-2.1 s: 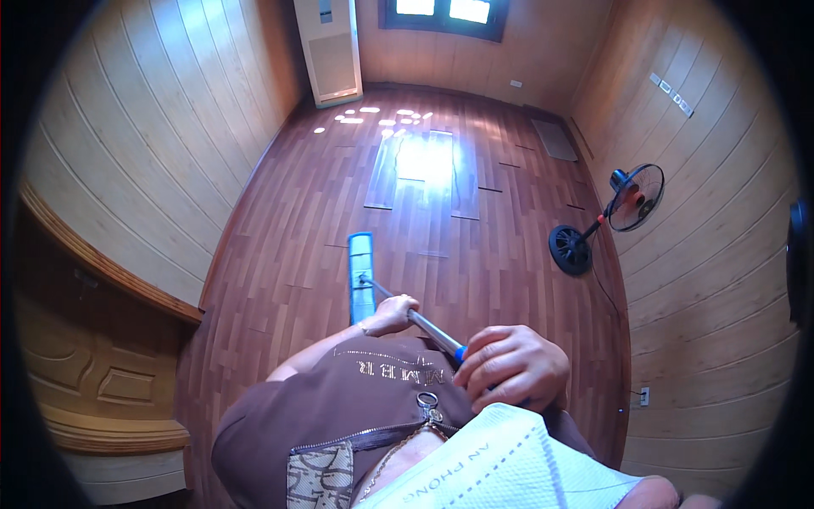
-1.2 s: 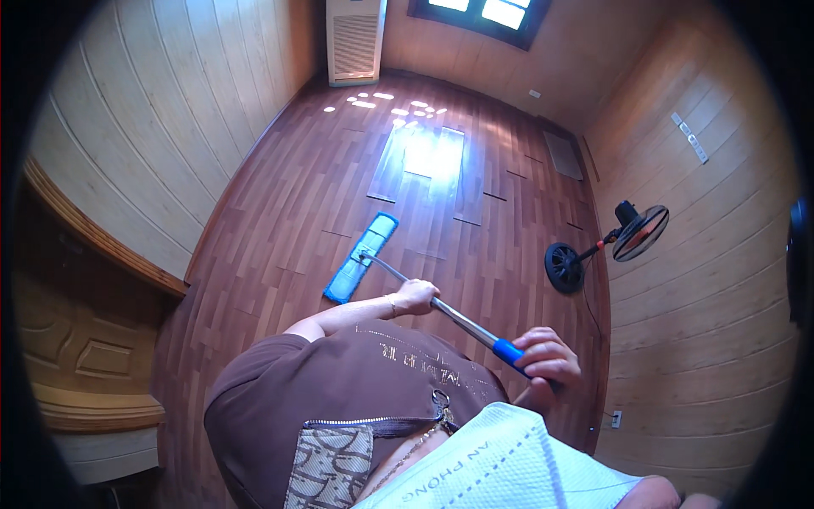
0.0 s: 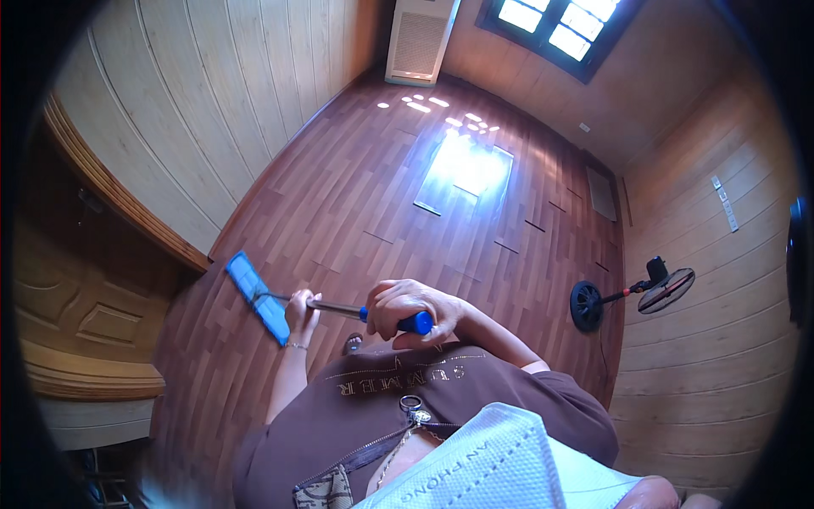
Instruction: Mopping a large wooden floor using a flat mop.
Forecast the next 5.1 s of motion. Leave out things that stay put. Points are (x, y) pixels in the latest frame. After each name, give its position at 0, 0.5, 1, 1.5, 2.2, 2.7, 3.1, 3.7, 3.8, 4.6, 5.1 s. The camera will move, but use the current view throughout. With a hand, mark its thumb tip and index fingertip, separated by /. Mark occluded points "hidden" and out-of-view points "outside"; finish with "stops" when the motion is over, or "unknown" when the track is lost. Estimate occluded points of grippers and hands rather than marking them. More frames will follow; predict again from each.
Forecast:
blue flat mop with metal handle: (259, 296) (215, 386) (220, 399) (259, 301) (416, 274) (406, 312) (305, 350) (242, 434) (242, 454) outside (357, 428)
left hand: (319, 297)/(311, 303) (267, 363)/(262, 373) (279, 363)/(275, 370) (338, 301)/(331, 305) (448, 315)/(445, 312) (464, 325)/(458, 321) (346, 325)/(343, 327) (272, 397)/(270, 400) (271, 414)/(271, 416) (307, 432)/(306, 434) (377, 381)/(374, 382)
right hand: (398, 347)/(397, 336) (314, 358)/(313, 352) (316, 329)/(313, 325) (433, 314)/(426, 304) (549, 406)/(556, 392) (634, 381)/(665, 349) (459, 390)/(458, 369) (351, 462)/(341, 458) (349, 469)/(340, 464) (413, 464)/(405, 461) (528, 457)/(526, 456)

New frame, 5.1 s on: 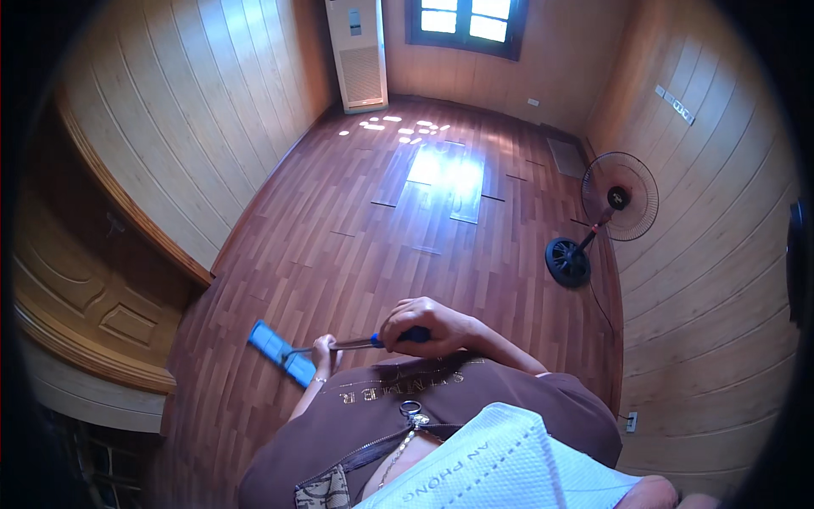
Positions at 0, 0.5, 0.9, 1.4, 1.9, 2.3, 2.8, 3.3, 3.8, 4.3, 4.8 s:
blue flat mop with metal handle: (285, 355) (382, 307) (384, 352) (294, 429) (259, 494) outside (323, 468) (442, 390) (500, 401) (478, 405) (480, 389)
left hand: (336, 347)/(334, 348) (438, 326)/(434, 320) (461, 358)/(454, 352) (357, 400)/(355, 401) (301, 456)/(298, 464) (307, 474)/(304, 478) (353, 429)/(346, 431) (426, 387)/(426, 379) (443, 414)/(447, 393) outside outside
right hand: (399, 349)/(394, 346) (519, 370)/(517, 363) (554, 442)/(554, 410) (433, 475)/(418, 462) (340, 495)/(338, 489) (346, 493)/(346, 489) (445, 492)/(439, 486) outside outside/(485, 498) (392, 439)/(398, 426) (415, 409)/(416, 406)

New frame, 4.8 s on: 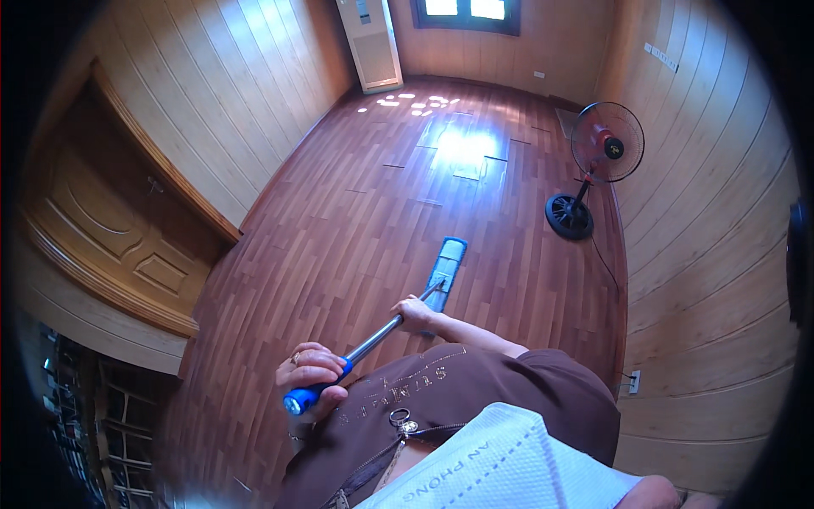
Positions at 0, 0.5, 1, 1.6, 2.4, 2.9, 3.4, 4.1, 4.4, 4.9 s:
blue flat mop with metal handle: (440, 282) (525, 280) (572, 345) (572, 431) (513, 288) (428, 324) (353, 474) outside (373, 507) (473, 410)
left hand: (352, 394)/(336, 377) (415, 346)/(407, 338) (446, 324)/(443, 318) (469, 275)/(467, 274) (478, 367)/(467, 352) (450, 445)/(425, 436) outside outside outside outside
right hand: (399, 325)/(400, 323) (463, 304)/(464, 303) (506, 329)/(506, 333) (491, 360)/(499, 365) (480, 305)/(485, 297) (427, 344)/(426, 340) (385, 456)/(381, 451) outside (386, 502)/(381, 498) (434, 421)/(432, 419)

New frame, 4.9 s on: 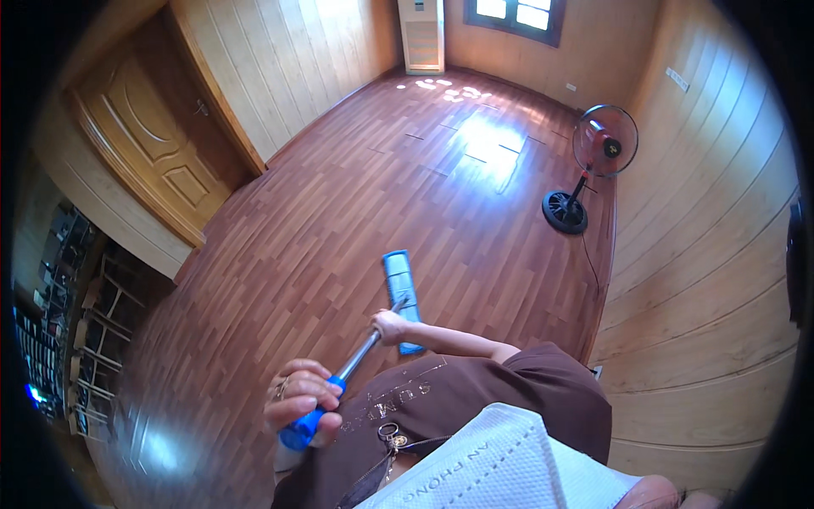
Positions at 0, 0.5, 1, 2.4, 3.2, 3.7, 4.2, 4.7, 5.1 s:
blue flat mop with metal handle: (404, 300) (511, 316) (545, 357) (377, 345) (343, 389) (293, 477) outside outside (310, 468)
left hand: (346, 426)/(307, 399) (419, 364)/(410, 321) (402, 322)/(399, 287) (447, 332)/(432, 326) (428, 365)/(419, 363) (370, 415)/(366, 425) (345, 457)/(349, 469) (352, 458)/(353, 467) (375, 419)/(368, 421)
right hand: (381, 340)/(380, 338) (460, 328)/(463, 327) (472, 347)/(476, 348) (555, 382)/(567, 270) (459, 449)/(494, 448) outside/(411, 493) (375, 503)/(363, 497) (338, 486)/(338, 491) (410, 467)/(397, 468)

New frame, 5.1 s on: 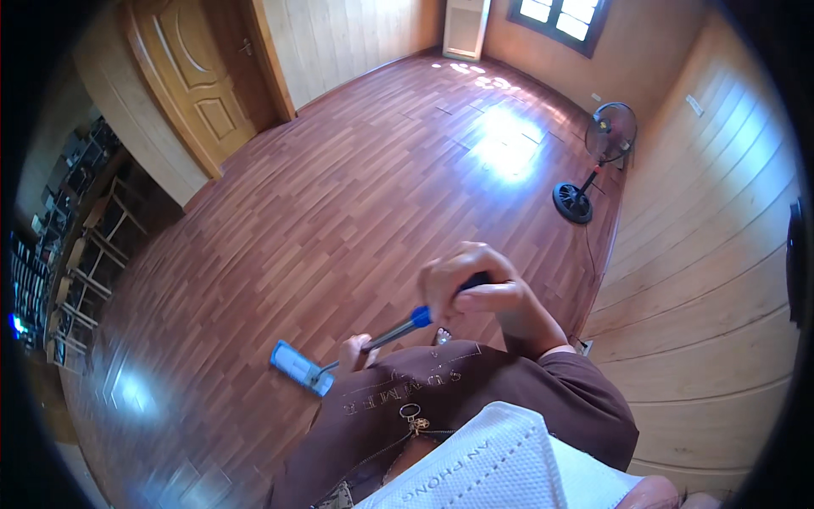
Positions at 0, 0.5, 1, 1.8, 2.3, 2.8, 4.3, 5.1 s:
blue flat mop with metal handle: (312, 375) (404, 280) (408, 285) (273, 350) (262, 451) (297, 496) (370, 230) (230, 292)
left hand: (375, 349)/(367, 352) (476, 325)/(469, 314) (483, 322)/(478, 318) (354, 325)/(346, 332) (321, 398)/(318, 410) (341, 429)/(343, 441) (455, 273)/(456, 269) (319, 286)/(314, 288)
right hand: (456, 309)/(437, 318) (544, 410)/(537, 390) (531, 430)/(529, 406) (423, 387)/(416, 379) (388, 420)/(381, 420) (389, 414)/(386, 416) (520, 326)/(525, 296) (350, 290)/(353, 284)

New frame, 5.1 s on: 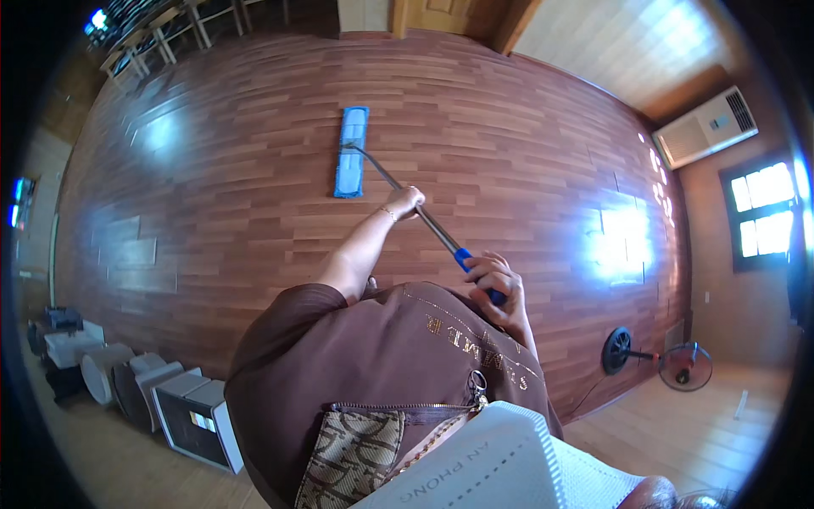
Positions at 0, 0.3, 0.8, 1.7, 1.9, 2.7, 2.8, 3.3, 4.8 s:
blue flat mop with metal handle: (351, 150) (269, 187) (223, 327) (288, 268) (343, 244) (461, 244) (460, 239) (478, 232) (495, 385)
left hand: (419, 212)/(415, 209) (341, 219)/(336, 220) (296, 295)/(293, 299) (372, 246)/(363, 252) (412, 238)/(399, 244) (362, 287)/(359, 225) (327, 310)/(312, 220) (208, 226)/(201, 206) (466, 261)/(465, 260)
right hand: (472, 293)/(479, 290) (407, 277)/(408, 272) (356, 294)/(360, 290) (498, 314)/(487, 297) (535, 373)/(519, 358) (384, 280)/(380, 266) (379, 273)/(379, 260) (363, 244)/(369, 239) (466, 326)/(467, 327)

